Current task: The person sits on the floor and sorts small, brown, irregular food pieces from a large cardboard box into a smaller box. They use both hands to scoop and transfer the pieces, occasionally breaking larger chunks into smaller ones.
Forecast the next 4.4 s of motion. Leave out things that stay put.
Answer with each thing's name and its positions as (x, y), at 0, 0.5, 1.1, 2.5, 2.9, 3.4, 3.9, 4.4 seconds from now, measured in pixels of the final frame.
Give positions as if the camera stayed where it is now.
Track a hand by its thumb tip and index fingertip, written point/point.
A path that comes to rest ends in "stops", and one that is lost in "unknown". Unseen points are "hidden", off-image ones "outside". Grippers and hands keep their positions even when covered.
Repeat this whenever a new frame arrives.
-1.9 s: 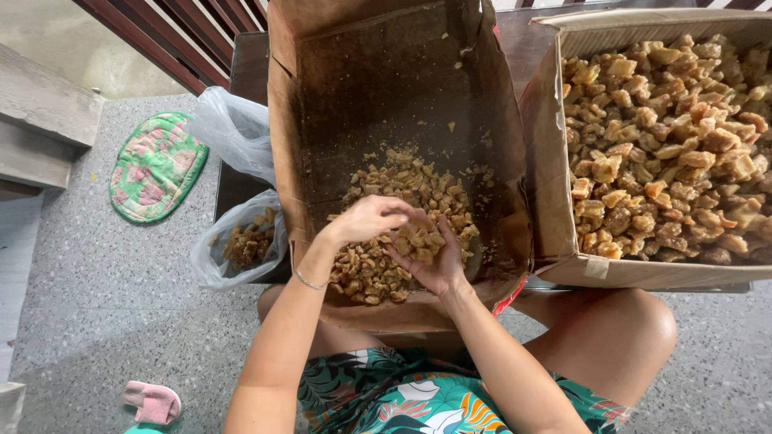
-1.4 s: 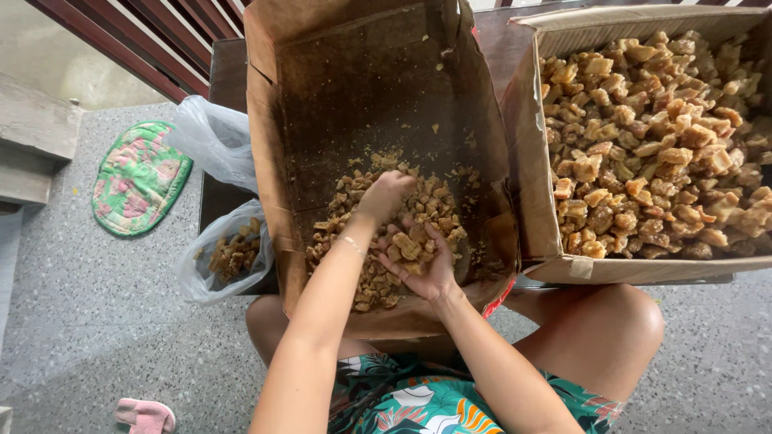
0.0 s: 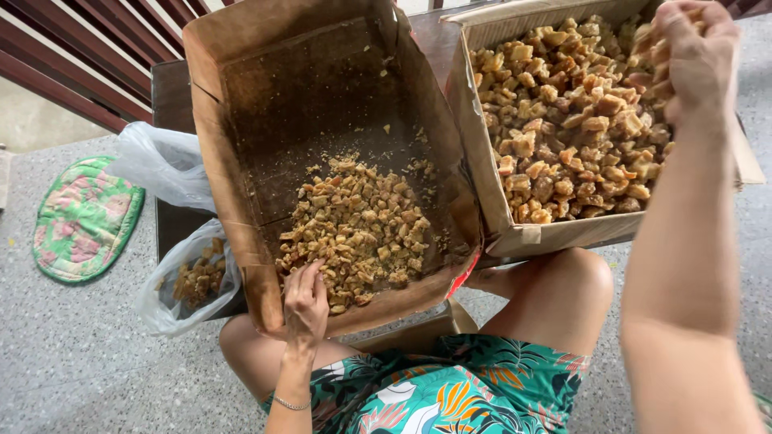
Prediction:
handful of brown food pieces: hidden hidden hidden (429, 215) (435, 211) (435, 212) (435, 221) (446, 198)
left hand: (318, 277)/(318, 262) (342, 242)/(345, 230) (386, 195)/(388, 198) (338, 213)/(349, 208) (389, 218)/(387, 202) (391, 222)/(387, 226) (437, 205)/(437, 192) (405, 243)/(414, 225)
right hand: (668, 12)/(668, 9) (569, 93)/(548, 99) (436, 198)/(434, 188) (427, 194)/(423, 188) (441, 185)/(433, 182) (446, 185)/(435, 183) (442, 182)/(419, 186) (454, 173)/(447, 165)

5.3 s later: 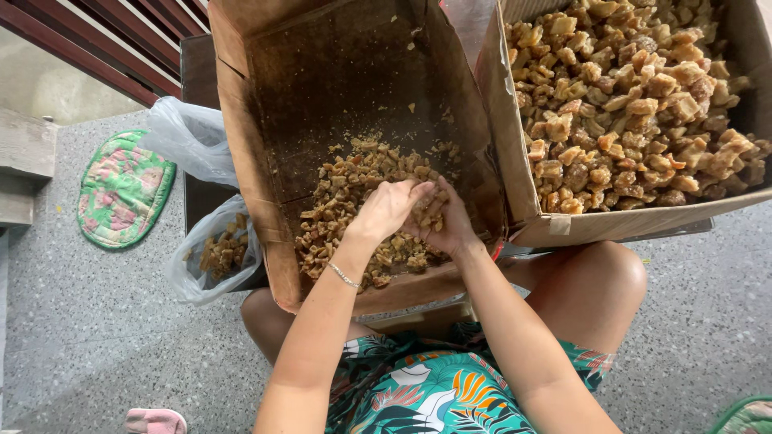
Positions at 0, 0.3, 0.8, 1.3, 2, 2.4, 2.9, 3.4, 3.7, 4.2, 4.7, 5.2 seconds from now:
handful of brown food pieces: (429, 207) (436, 210) (448, 199) (460, 193) (453, 200) (505, 164) hidden hidden hidden hidden hidden hidden
handful of brown food pieces: hidden hidden hidden hidden hidden hidden hidden hidden hidden (454, 201) (441, 211) (428, 221)
left hand: (429, 185)/(413, 200) (441, 182)/(438, 162) (408, 240)/(411, 233) (412, 242)/(421, 237) (434, 210)/(452, 190) (385, 211)/(395, 206) (409, 220)/(407, 218) (409, 231)/(411, 225) (373, 209)/(386, 206) (395, 190)/(396, 186) (400, 215)/(398, 209) (398, 202)/(406, 187)
right hand: (441, 179)/(413, 181) (447, 180)/(420, 181) (463, 179)/(451, 176) (475, 176)/(466, 166) (471, 173)/(447, 164) (513, 131)/(504, 136) (651, 59)/(675, 47) (436, 207)/(443, 184) (433, 190)/(428, 187) (455, 167)/(446, 172) (423, 220)/(419, 212) (431, 185)/(408, 195)

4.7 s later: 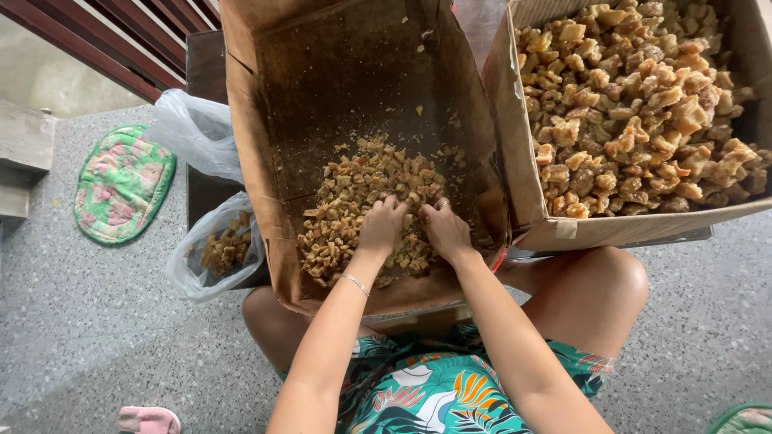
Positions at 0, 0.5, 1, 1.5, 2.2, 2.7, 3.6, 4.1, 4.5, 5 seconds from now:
handful of brown food pieces: (446, 213) (433, 222) (456, 211) (457, 206) (445, 210) (462, 212) (461, 210) (459, 207) (461, 196) (467, 188)
left hand: (405, 216)/(402, 210) (404, 203)/(413, 188) (406, 220)/(408, 213) (410, 217)/(415, 209) (413, 171)/(423, 158) (433, 189)/(438, 177) (422, 181)/(413, 180) (422, 186)/(419, 184) (425, 171)/(428, 171) (400, 181)/(408, 162)
right hand: (427, 221)/(424, 214) (437, 187)/(414, 197) (467, 178)/(453, 181) (471, 173)/(443, 170) (454, 180)/(440, 183) (469, 189)/(464, 191) (471, 185)/(464, 187) (472, 184)/(463, 186) (475, 178)/(460, 168) (467, 155)/(459, 157)

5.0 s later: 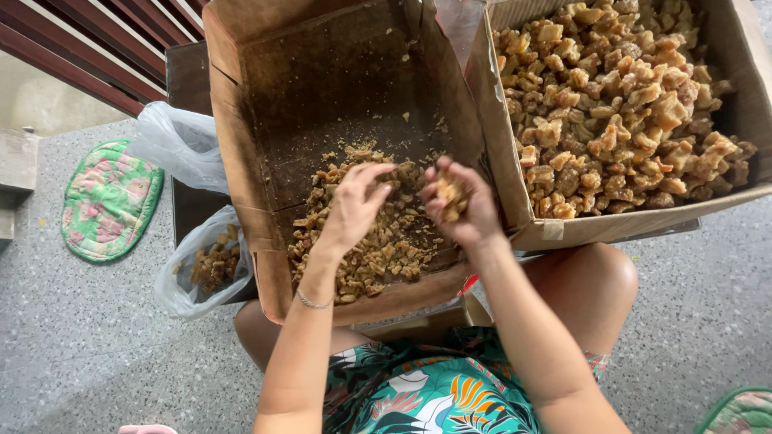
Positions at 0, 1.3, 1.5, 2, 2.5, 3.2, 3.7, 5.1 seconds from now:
left hand: (385, 191)/(392, 171) (387, 264)/(397, 261) (369, 252)/(377, 244) (398, 232)/(391, 206) (373, 253)/(376, 255) (380, 231)/(381, 238) (367, 245)/(374, 239) (366, 217)/(370, 215)
right hand: (450, 163)/(442, 165) (408, 249)/(405, 246) (404, 234)/(403, 232) (413, 195)/(407, 206) (441, 192)/(435, 206) (453, 189)/(424, 183) (445, 190)/(430, 190) (453, 189)/(437, 189)

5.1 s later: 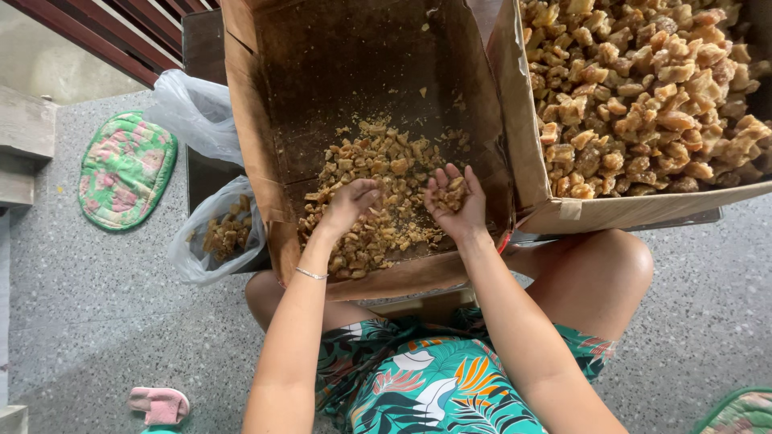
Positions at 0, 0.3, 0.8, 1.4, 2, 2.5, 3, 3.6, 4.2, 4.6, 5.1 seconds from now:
handful of brown food pieces: (451, 195) (433, 201) (456, 194) (457, 191) (455, 193) (440, 197) (447, 195) (447, 194) (441, 199) (524, 117) hidden
left hand: (379, 193)/(383, 192) (404, 185)/(409, 184) (406, 202)/(403, 200) (378, 190)/(373, 199) (379, 215)/(375, 213) (413, 189)/(412, 182) (403, 166)/(403, 163) (405, 168)/(403, 167) (416, 177)/(419, 165) (353, 193)/(353, 185) (356, 191)/(356, 183)
right hand: (469, 169)/(453, 167) (451, 171)/(429, 170) (478, 169)/(461, 168) (478, 169)/(463, 166) (476, 169)/(461, 166) (461, 170)/(438, 166) (465, 172)/(450, 167) (473, 171)/(454, 166) (454, 175)/(442, 172) (547, 98)/(533, 100) outside

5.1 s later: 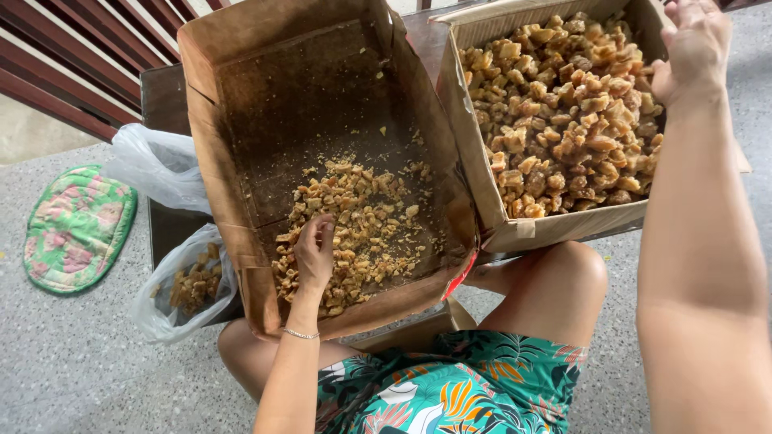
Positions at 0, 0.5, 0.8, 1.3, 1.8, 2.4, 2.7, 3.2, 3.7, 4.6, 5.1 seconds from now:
handful of brown food pieces: hidden hidden hidden (424, 222) (423, 218) (421, 215) (423, 221) (426, 213) (420, 214) (418, 208) (406, 218)
left hand: (329, 227)/(329, 219) (403, 211)/(407, 203) (413, 216)/(411, 208) (373, 186)/(382, 175) (383, 186)/(390, 185) (383, 202)/(381, 203) (380, 197)/(382, 194) (386, 203)/(387, 202) (372, 188)/(373, 188) (412, 214)/(418, 204) (404, 229)/(395, 222)
right hand: outside (424, 192)/(426, 180) (427, 205)/(425, 199) (431, 198)/(421, 201) (429, 195)/(421, 197) (432, 191)/(416, 196) (444, 197)/(425, 212) (446, 191)/(419, 194) (432, 193)/(414, 191) (427, 190)/(401, 186) (416, 201)/(384, 198)

